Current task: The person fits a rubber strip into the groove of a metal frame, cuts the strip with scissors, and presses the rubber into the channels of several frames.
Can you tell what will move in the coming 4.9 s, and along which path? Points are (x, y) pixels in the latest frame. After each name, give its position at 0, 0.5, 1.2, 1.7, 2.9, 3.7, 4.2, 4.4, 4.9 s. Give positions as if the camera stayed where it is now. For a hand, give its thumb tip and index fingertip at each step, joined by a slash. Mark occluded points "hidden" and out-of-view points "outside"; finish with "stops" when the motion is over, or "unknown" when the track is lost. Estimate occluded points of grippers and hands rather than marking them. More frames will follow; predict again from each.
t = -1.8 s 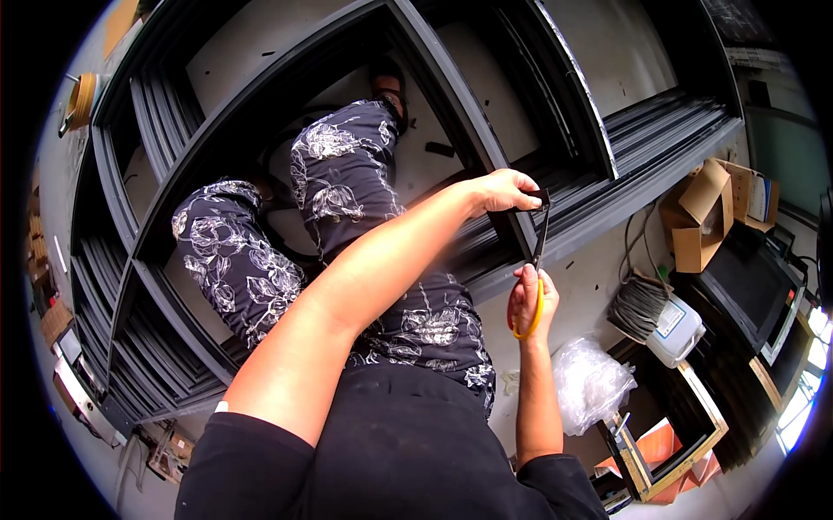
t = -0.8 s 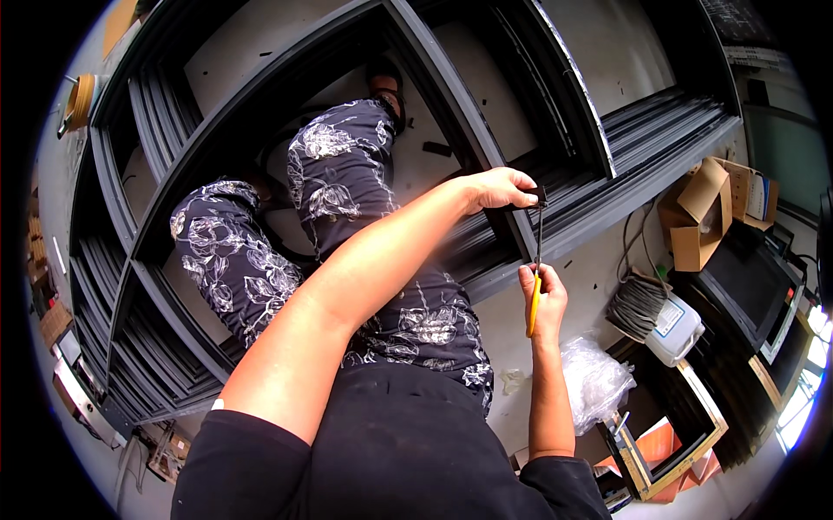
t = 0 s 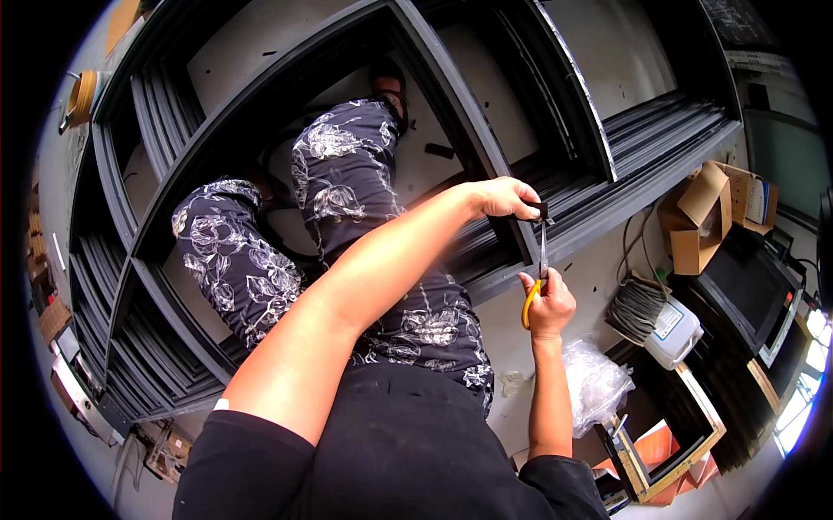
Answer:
scissors with orange and yellow handles: (539, 277) (541, 277) (563, 241) (605, 260) (582, 239) (570, 260) stops
black rubber strip: (539, 211) (542, 206) (540, 214) (533, 228) hidden hidden hidden hidden hidden
flat brown cardboard piece: hidden hidden hidden hidden hidden hidden (295, 275) (295, 275) (414, 385)
left hand: (539, 218)/(542, 215) (542, 213)/(544, 212) (539, 222)/(540, 217) (526, 237)/(531, 230) (252, 310)/(253, 307) (329, 303)/(333, 297) (312, 348)/(319, 346) (259, 342)/(267, 341) (218, 106)/(220, 112)
right hand: (520, 276)/(546, 271) (522, 274)/(543, 265) (549, 227)/(558, 224) (589, 250)/(594, 241) (592, 231)/(613, 222) (485, 260)/(486, 260) (475, 343)/(477, 343) (425, 371)/(427, 371) (369, 383)/(377, 373)

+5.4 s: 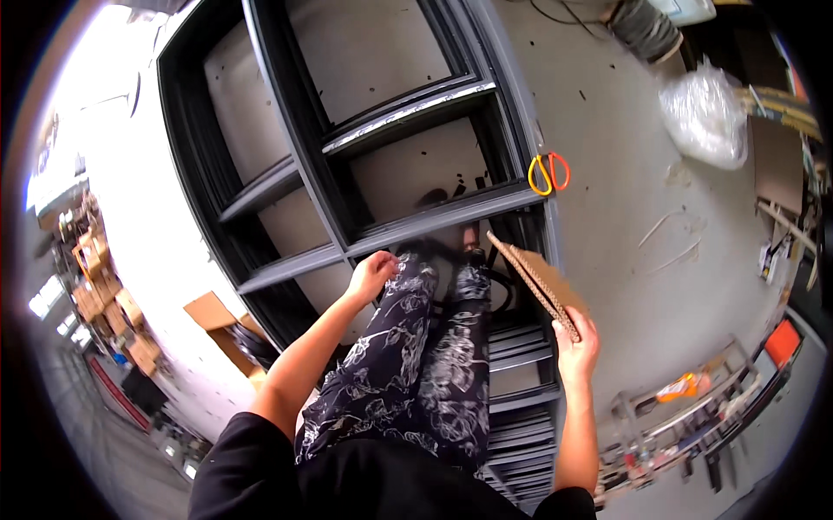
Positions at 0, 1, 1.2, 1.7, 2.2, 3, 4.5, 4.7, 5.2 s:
flat brown cardboard piece: (536, 282) (350, 338) (353, 342) hidden hidden hidden (401, 353) (401, 353) hidden
long black rubber strip: hidden (473, 252) (473, 252) (473, 252) (473, 252) (473, 252) (457, 264) (480, 286) (512, 344)
left hand: (389, 264)/(393, 264) (386, 203)/(379, 185) (370, 198)/(365, 183) (392, 211)/(381, 202) (379, 208)/(371, 196) (403, 287)/(399, 267) (385, 337)/(375, 344) (392, 333)/(384, 337) (490, 361)/(503, 342)
right hand: (556, 322)/(566, 308) (354, 309)/(357, 305) (352, 321)/(351, 319) (386, 323)/(387, 317) (362, 314)/(360, 312) (402, 301)/(405, 296) (461, 266)/(466, 269) (487, 291)/(491, 291) (505, 363)/(498, 355)

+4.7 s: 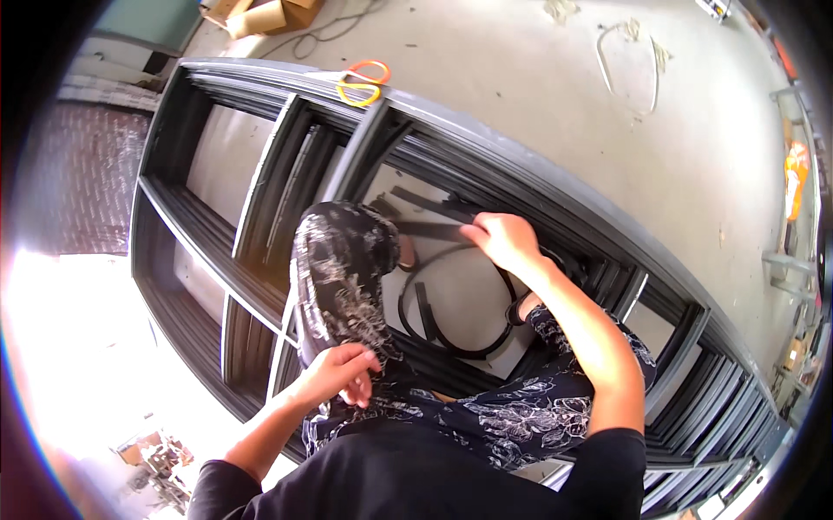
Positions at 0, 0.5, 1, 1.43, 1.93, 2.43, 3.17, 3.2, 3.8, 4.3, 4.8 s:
long black rubber strip: (456, 234) (482, 196) (534, 196) (687, 294) (649, 275) (648, 279) (630, 279) (630, 278) (599, 273) (643, 286) (600, 241)
left hand: (370, 353)/(376, 370) (451, 231)/(458, 202) (532, 225)/(533, 228) (705, 293)/(705, 268) (687, 293)/(693, 272) (679, 287)/(687, 270) (681, 289)/(685, 269) (681, 289)/(685, 268) (679, 288)/(688, 271) (677, 286)/(688, 272) (668, 280)/(679, 264)
right hand: (467, 232)/(481, 234) (503, 231)/(495, 243) (510, 253)/(495, 234) (710, 300)/(697, 287) (641, 276)/(635, 272) (649, 268)/(646, 266) (659, 278)/(661, 279) (658, 277)/(661, 277) (659, 265)/(659, 253) (603, 246)/(589, 235) (592, 230)/(585, 230)

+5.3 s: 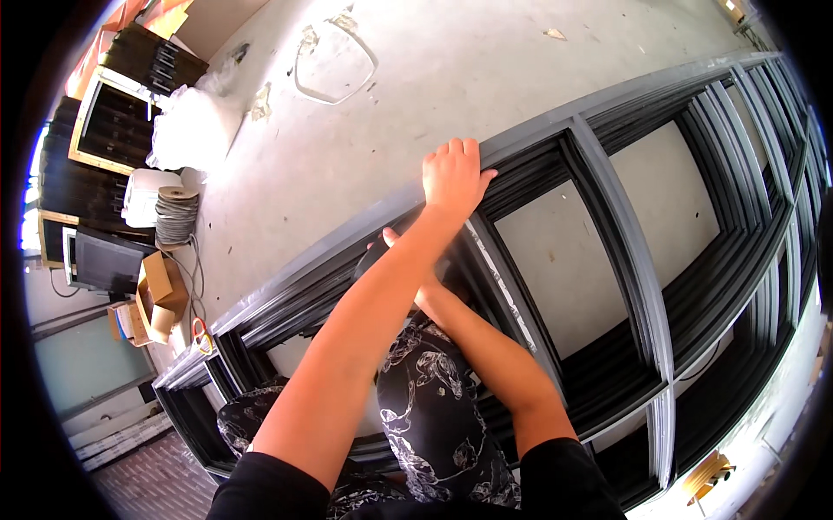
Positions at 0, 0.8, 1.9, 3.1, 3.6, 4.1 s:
long black rubber strip: (371, 257) (367, 273) (441, 244) (394, 237) stops
left hand: (488, 178)/(466, 156) (444, 196)/(420, 174) (490, 172)/(469, 148) (371, 200)/(362, 217) (367, 201)/(360, 218) (363, 203)/(358, 219)
right hand: (382, 235)/(388, 239) (375, 250)/(377, 253) (369, 261)/(368, 271) (577, 152)/(586, 152) (581, 161)/(588, 159) (574, 152)/(585, 154)

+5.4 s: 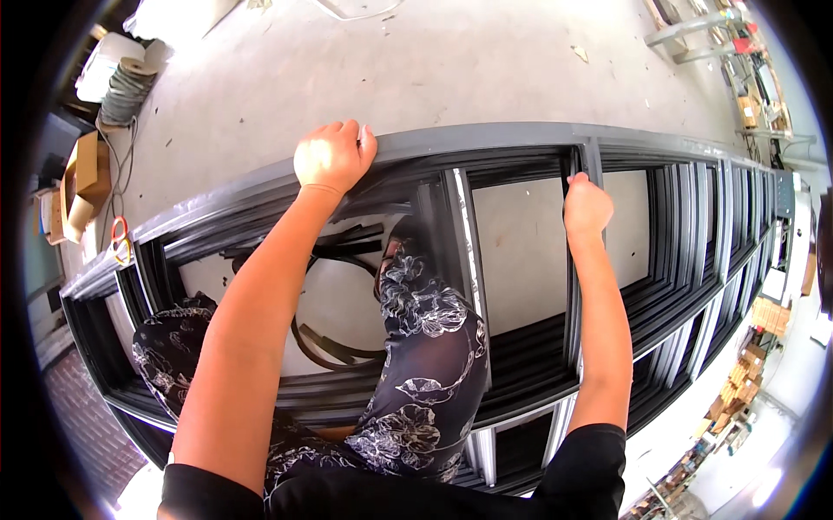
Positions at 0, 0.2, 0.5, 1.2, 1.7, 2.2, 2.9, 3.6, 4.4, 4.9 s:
right hand: (574, 181)/(578, 190) (578, 186)/(575, 191) (581, 184)/(579, 188) (585, 189)/(583, 192) (582, 186)/(581, 191) (588, 187)/(586, 193) (584, 186)/(586, 189) (585, 165)/(613, 165) (580, 172)/(603, 169) (571, 209)/(610, 185)

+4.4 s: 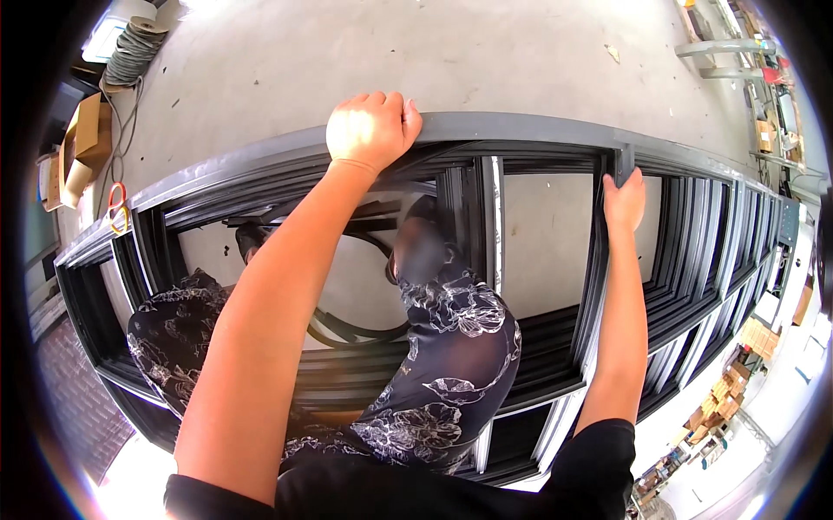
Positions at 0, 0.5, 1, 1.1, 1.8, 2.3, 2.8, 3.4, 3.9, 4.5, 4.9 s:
right hand: (609, 174)/(631, 175) (597, 210)/(638, 193) (606, 211)/(636, 191) (605, 209)/(636, 189) (605, 182)/(638, 165) (603, 212)/(638, 190) (601, 236)/(638, 220) (608, 223)/(632, 225) (611, 199)/(630, 209) (601, 231)/(638, 215) (602, 220)/(638, 211)

